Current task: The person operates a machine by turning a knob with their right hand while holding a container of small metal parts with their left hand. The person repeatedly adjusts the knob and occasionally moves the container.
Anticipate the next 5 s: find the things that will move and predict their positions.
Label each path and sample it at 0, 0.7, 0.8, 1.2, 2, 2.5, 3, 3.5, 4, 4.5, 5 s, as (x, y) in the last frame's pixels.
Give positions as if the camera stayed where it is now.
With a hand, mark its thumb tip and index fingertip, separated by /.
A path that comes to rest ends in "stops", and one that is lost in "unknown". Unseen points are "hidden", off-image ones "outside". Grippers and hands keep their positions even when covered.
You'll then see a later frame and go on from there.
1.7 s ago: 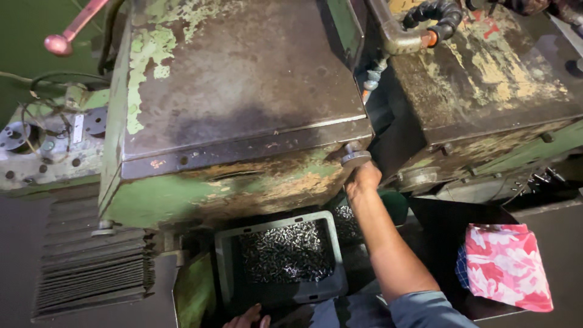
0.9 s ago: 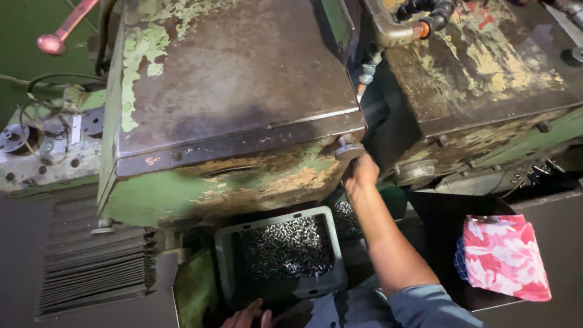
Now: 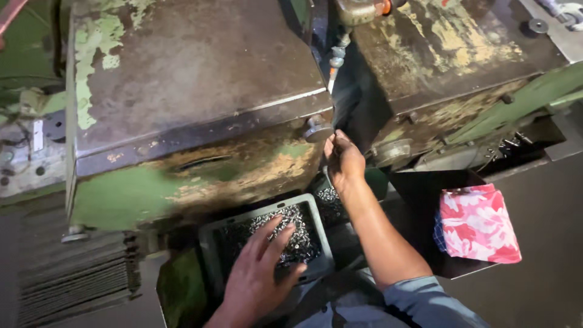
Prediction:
left hand: (303, 267)/(291, 225) (308, 283)/(315, 243) (311, 282)/(318, 241) (308, 278)/(309, 235) (306, 281)/(308, 240) (309, 282)/(311, 241) (313, 278)/(315, 230) (311, 273)/(316, 230) (329, 212)/(326, 202) (331, 207)/(325, 204) (332, 203)/(331, 193)
right hand: (341, 138)/(336, 132) (336, 133)/(331, 127) (333, 136)/(326, 130) (334, 135)/(332, 130) (334, 136)/(332, 132) (335, 135)/(333, 131) (333, 139)/(326, 127) (335, 135)/(330, 131) (336, 133)/(329, 128) (336, 134)/(335, 129) (339, 140)/(337, 135)

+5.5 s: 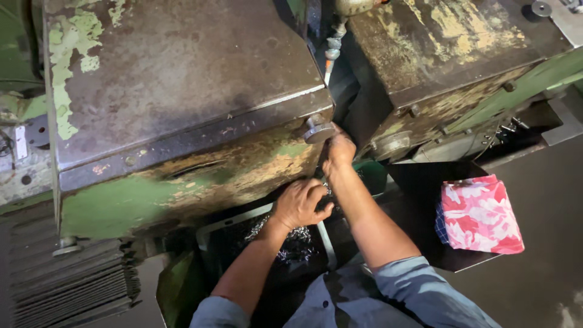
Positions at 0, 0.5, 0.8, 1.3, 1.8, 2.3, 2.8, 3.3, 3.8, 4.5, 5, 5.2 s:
left hand: (332, 203)/(325, 190) (327, 198)/(319, 202) (333, 210)/(320, 207) (308, 229)/(289, 201) (306, 222)/(294, 216) (302, 219)/(295, 209) (303, 195)/(308, 206) (305, 205)/(309, 201) (311, 208)/(317, 199) (308, 204)/(315, 201) (311, 206)/(315, 201) (310, 201)/(315, 201)
right hand: (331, 125)/(329, 121) (331, 127)/(327, 120) (330, 126)/(325, 119) (329, 138)/(329, 126) (332, 133)/(328, 127) (333, 126)/(327, 123) (334, 129)/(329, 121) (330, 128)/(327, 121) (330, 129)/(324, 120) (334, 125)/(330, 121) (330, 131)/(324, 121) (328, 132)/(322, 125)

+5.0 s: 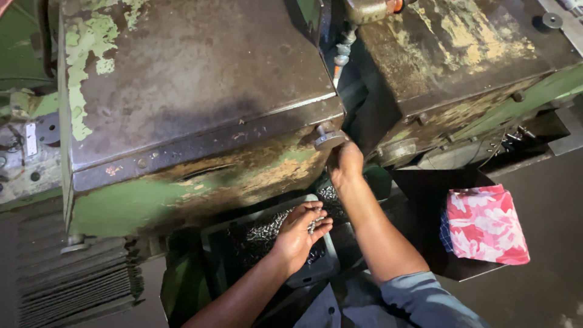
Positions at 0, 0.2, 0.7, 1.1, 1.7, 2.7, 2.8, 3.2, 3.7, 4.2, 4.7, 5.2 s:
handful of small metal parts: (313, 223) (314, 223) (310, 219) (300, 214) (304, 209) (290, 218) (286, 218) (286, 221) (286, 224) (286, 224) (290, 224) (294, 226)
left hand: (316, 211)/(320, 206) (316, 206)/(320, 206) (313, 207)/(317, 202) (300, 202)/(306, 198) (305, 194)/(310, 189) (289, 204)/(293, 200) (285, 205)/(290, 200) (285, 208)/(289, 204) (288, 209)/(291, 206) (287, 209)/(291, 207) (292, 210)/(294, 207) (295, 212)/(297, 209)
right hand: (337, 136)/(331, 126) (334, 137)/(329, 130) (338, 134)/(332, 131) (338, 135)/(336, 132) (337, 127)/(332, 120) (333, 123)/(327, 121) (333, 124)/(327, 121) (334, 127)/(328, 123) (332, 126)/(327, 124) (338, 134)/(331, 129) (337, 129)/(332, 122) (334, 127)/(329, 119)

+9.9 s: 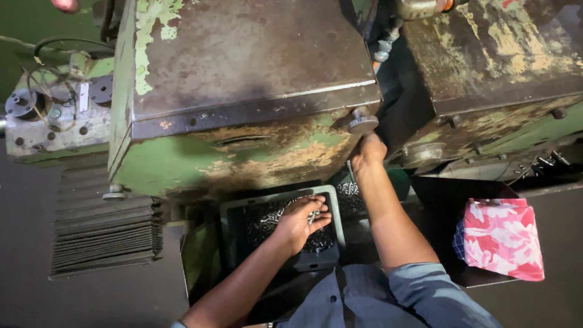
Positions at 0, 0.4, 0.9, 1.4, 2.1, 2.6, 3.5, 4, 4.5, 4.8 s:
handful of small metal parts: (313, 216) (314, 216) (313, 217) (314, 216) (315, 215) (315, 216) (316, 219) (323, 221) (332, 228) (321, 219)
left hand: (317, 202)/(322, 202) (317, 203)/(321, 202) (317, 202)/(322, 202) (318, 202)/(322, 202) (318, 202)/(322, 201) (319, 203)/(323, 202) (319, 205)/(324, 204) (326, 209)/(330, 208) (336, 216)/(341, 214) (325, 206)/(329, 205)

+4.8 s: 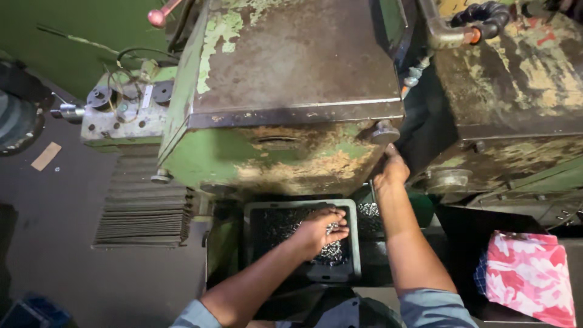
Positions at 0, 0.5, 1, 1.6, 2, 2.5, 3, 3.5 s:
handful of small metal parts: (332, 228) (326, 223) (325, 223) (324, 222) (324, 222) (326, 222) (327, 215) hidden
left hand: (337, 215)/(342, 215) (331, 211)/(334, 211) (331, 212)/(334, 212) (330, 211)/(332, 211) (328, 208)/(332, 209) (330, 211)/(333, 210) (328, 203)/(331, 203) (363, 237)/(363, 228)
right hand: (387, 146)/(383, 142) (388, 148)/(384, 144) (387, 148)/(384, 145) (387, 146)/(383, 144) (386, 147)/(384, 141) (392, 168)/(391, 162) (386, 193)/(383, 194) (350, 217)/(345, 219)

